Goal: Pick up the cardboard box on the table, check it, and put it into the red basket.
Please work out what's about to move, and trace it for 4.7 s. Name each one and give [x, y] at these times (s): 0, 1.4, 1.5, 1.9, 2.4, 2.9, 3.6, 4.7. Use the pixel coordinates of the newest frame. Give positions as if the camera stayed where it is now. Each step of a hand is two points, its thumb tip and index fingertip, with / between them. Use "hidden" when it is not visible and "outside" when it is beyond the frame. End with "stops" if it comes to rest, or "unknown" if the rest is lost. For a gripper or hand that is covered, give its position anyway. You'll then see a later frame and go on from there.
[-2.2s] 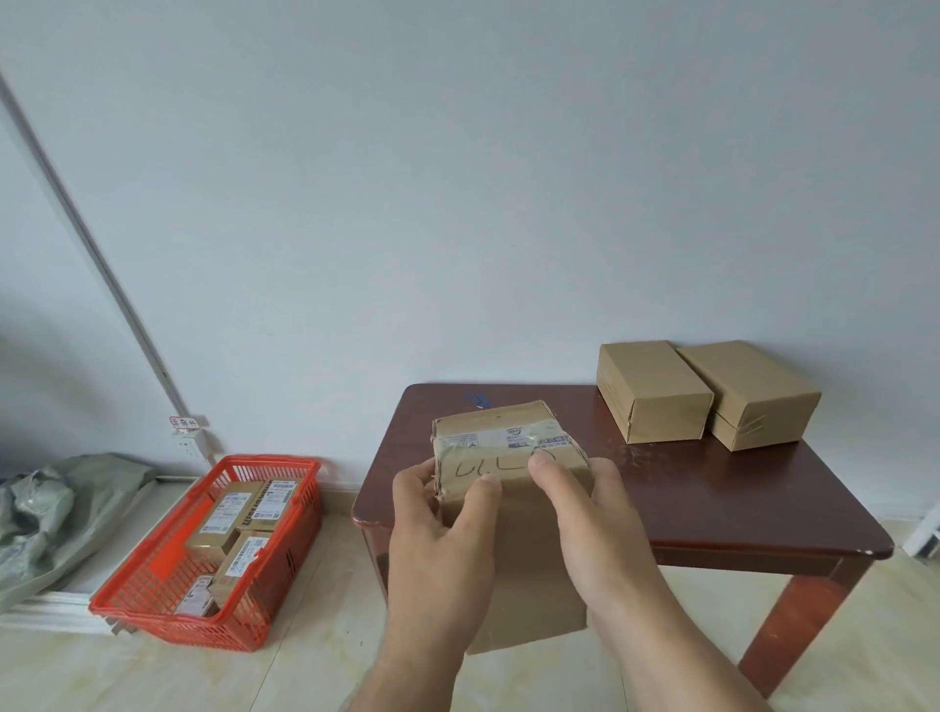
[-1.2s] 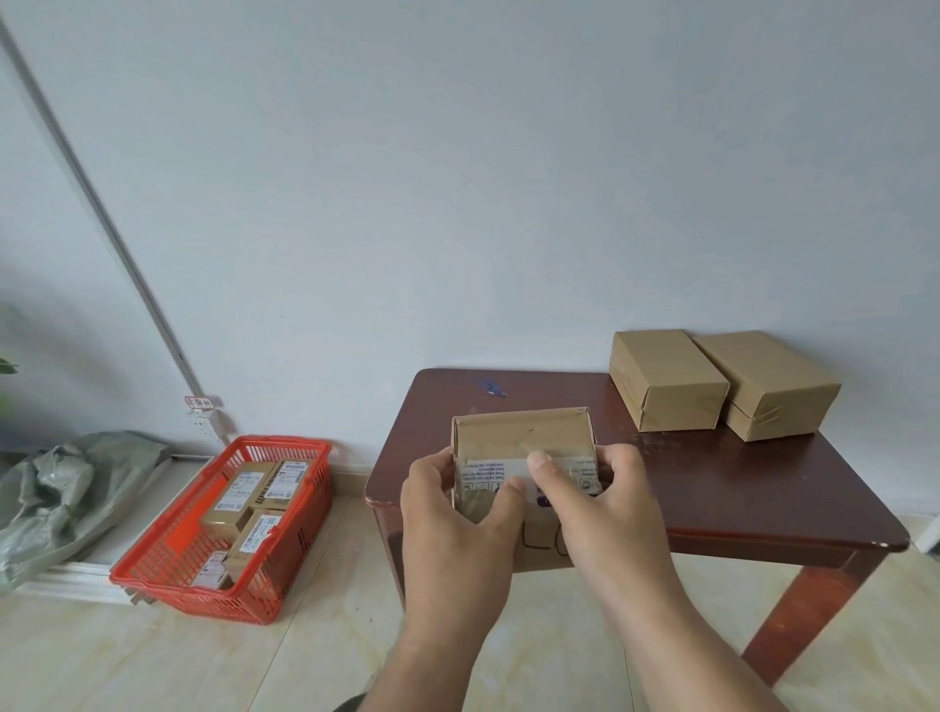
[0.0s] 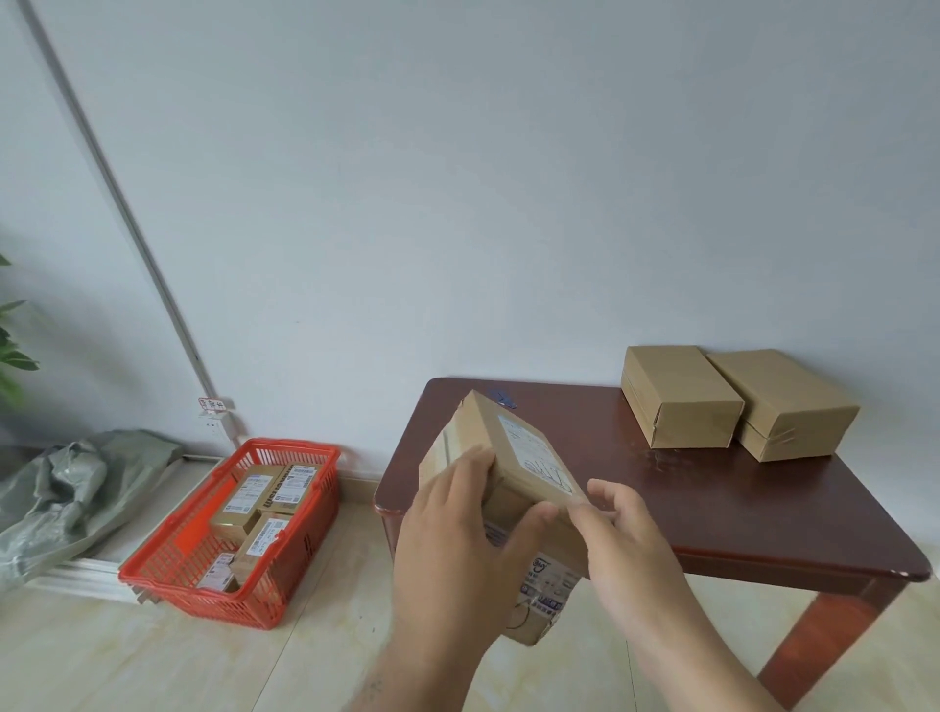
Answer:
taped cardboard box with labels and handwriting: [508, 511] [590, 530] [597, 534] [600, 519] [595, 534] [587, 569] [602, 617] [608, 666]
left hand: [558, 506]/[506, 457] [605, 650]/[508, 516] [594, 641]/[506, 521] [614, 617]/[534, 528] [598, 595]/[542, 526] [586, 592]/[532, 556] [600, 606]/[549, 544] [589, 590]/[538, 586]
right hand: [570, 490]/[571, 483] [597, 643]/[637, 534] [609, 671]/[645, 537] [611, 585]/[655, 525] [612, 603]/[662, 554] [600, 625]/[645, 545] [615, 617]/[646, 552] [632, 637]/[671, 524]

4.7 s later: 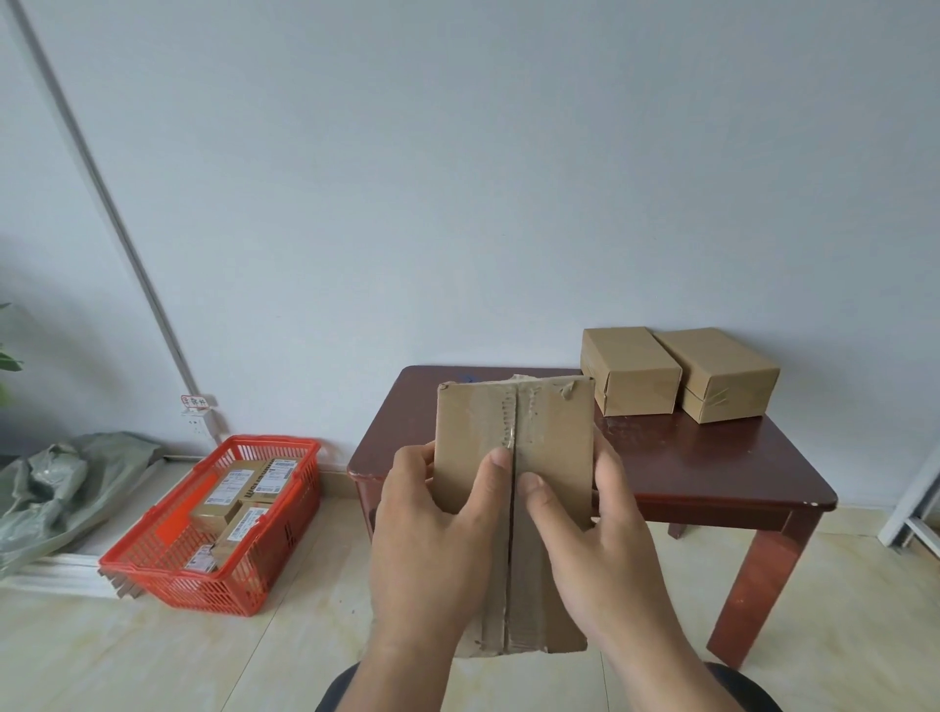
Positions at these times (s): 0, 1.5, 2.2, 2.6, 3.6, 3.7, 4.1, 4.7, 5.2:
taped cardboard box with labels and handwriting: [514, 509] [519, 495] [527, 474] [522, 461] [520, 449] [515, 454] [527, 474] [527, 490] [528, 481]
left hand: [499, 451]/[464, 461] [510, 413]/[474, 424] [515, 448]/[485, 427] [510, 443]/[472, 418] [511, 444]/[461, 417] [503, 434]/[455, 417] [519, 456]/[469, 420] [522, 458]/[469, 439] [522, 454]/[478, 427]
right hand: [528, 477]/[570, 410] [534, 418]/[562, 416] [533, 449]/[567, 413] [531, 446]/[566, 414] [533, 429]/[574, 429] [526, 439]/[566, 428] [536, 434]/[574, 432] [540, 435]/[579, 444] [549, 434]/[576, 432]

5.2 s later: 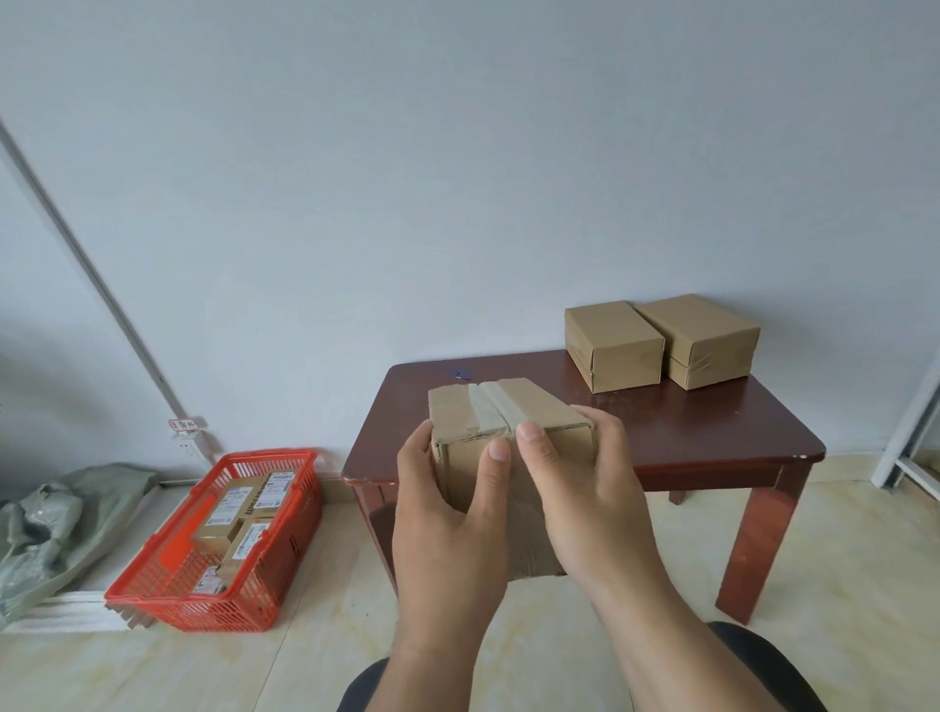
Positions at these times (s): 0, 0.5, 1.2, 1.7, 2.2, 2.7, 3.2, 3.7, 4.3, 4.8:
taped cardboard box with labels and handwriting: [511, 470] [505, 438] [496, 422] [493, 435] [501, 444] [501, 451] [504, 469] [511, 492] [511, 514] [518, 513]
left hand: [501, 443]/[456, 421] [497, 444]/[443, 408] [493, 448]/[470, 432] [495, 449]/[451, 431] [503, 467]/[452, 431] [497, 449]/[461, 424] [496, 426]/[458, 403] [499, 435]/[466, 436] [499, 433]/[457, 426] [506, 456]/[465, 428]
right hand: [526, 420]/[555, 415] [522, 465]/[544, 417] [512, 468]/[540, 414] [507, 470]/[542, 435] [511, 449]/[539, 441] [513, 447]/[555, 443] [514, 450]/[544, 422] [523, 444]/[562, 452] [523, 439]/[549, 442] [527, 423]/[558, 442]

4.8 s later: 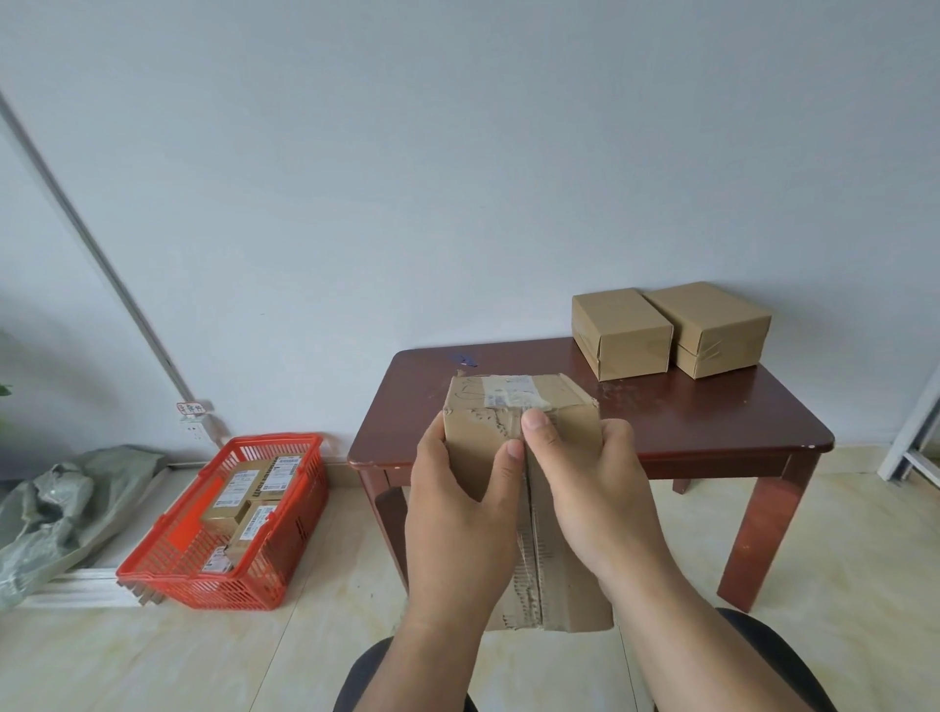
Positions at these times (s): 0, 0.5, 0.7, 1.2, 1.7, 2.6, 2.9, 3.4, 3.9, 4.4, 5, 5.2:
taped cardboard box with labels and handwriting: [524, 495] [521, 472] [513, 457] [512, 433] [508, 437] [506, 476] [521, 485] [520, 467] [512, 433] [509, 408] [502, 424] [513, 428]
left hand: [513, 438]/[472, 411] [514, 439]/[475, 430] [504, 448]/[466, 424] [510, 444]/[461, 414] [507, 439]/[462, 412] [492, 426]/[459, 426] [514, 452]/[473, 444] [517, 455]/[465, 428] [501, 453]/[478, 427] [500, 439]/[474, 423] [500, 435]/[457, 412] [509, 446]/[461, 409]
right hand: [535, 405]/[566, 426] [531, 418]/[564, 426] [519, 437]/[558, 427] [522, 434]/[561, 421] [521, 429]/[565, 427] [518, 450]/[558, 434] [532, 429]/[554, 418] [541, 431]/[564, 415] [526, 457]/[580, 390] [524, 466]/[557, 409] [519, 458]/[556, 406] [530, 451]/[562, 406]

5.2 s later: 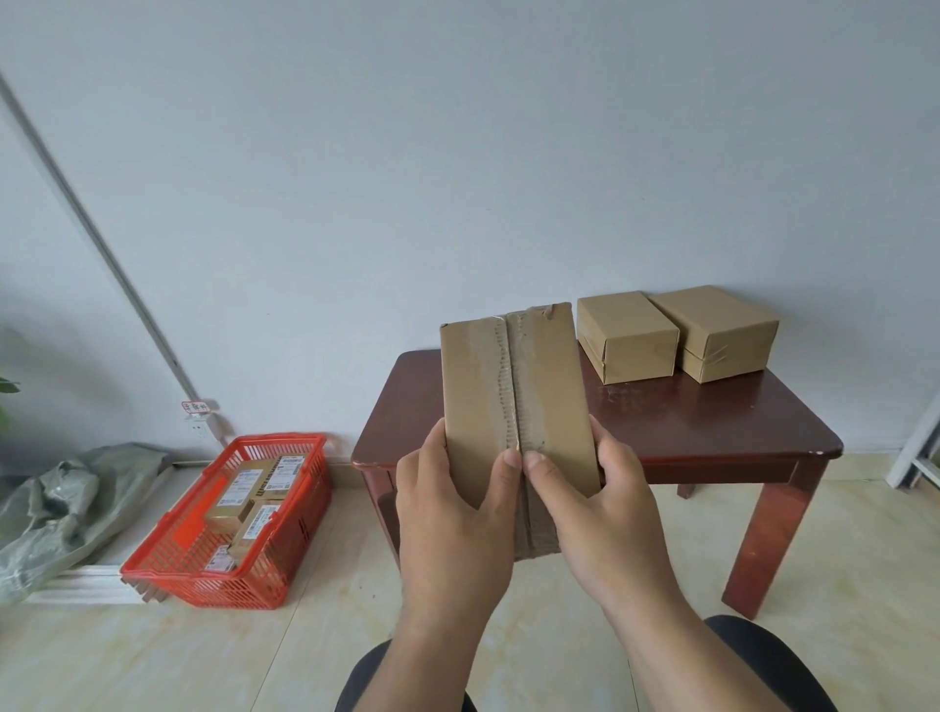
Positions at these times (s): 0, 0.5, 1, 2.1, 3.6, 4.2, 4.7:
taped cardboard box with labels and handwriting: [519, 432] [512, 440] [517, 467] [529, 487] [527, 445] [528, 468] [517, 482]
left hand: [514, 450]/[466, 411] [501, 436]/[458, 419] [514, 447]/[466, 414] [527, 446]/[469, 403] [513, 465]/[480, 427] [527, 456]/[477, 417] [508, 431]/[463, 434]
right hand: [535, 455]/[567, 410] [526, 461]/[563, 423] [524, 458]/[559, 417] [538, 415]/[565, 420] [536, 458]/[567, 422] [536, 436]/[577, 434] [530, 449]/[565, 415]

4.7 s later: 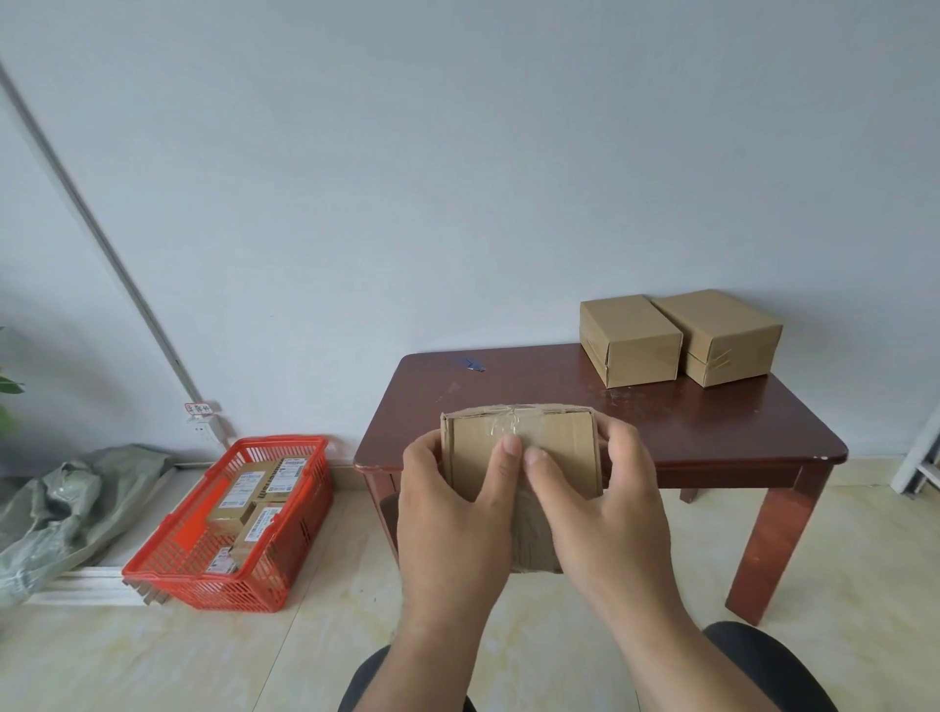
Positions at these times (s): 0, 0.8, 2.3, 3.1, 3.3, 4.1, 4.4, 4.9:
taped cardboard box with labels and handwriting: [521, 486] [495, 494] [494, 426] [489, 438] [502, 447] [513, 480] [509, 486] [512, 489]
left hand: [513, 435]/[467, 437] [555, 476]/[486, 445] [512, 500]/[448, 425] [495, 454]/[444, 425] [510, 483]/[452, 433] [509, 472]/[452, 440] [508, 473]/[458, 421] [503, 459]/[463, 417]
right hand: [534, 454]/[570, 419] [574, 441]/[580, 485] [515, 494]/[539, 417] [507, 494]/[534, 439] [523, 479]/[539, 452] [525, 463]/[538, 441] [526, 469]/[539, 435] [526, 475]/[545, 438]

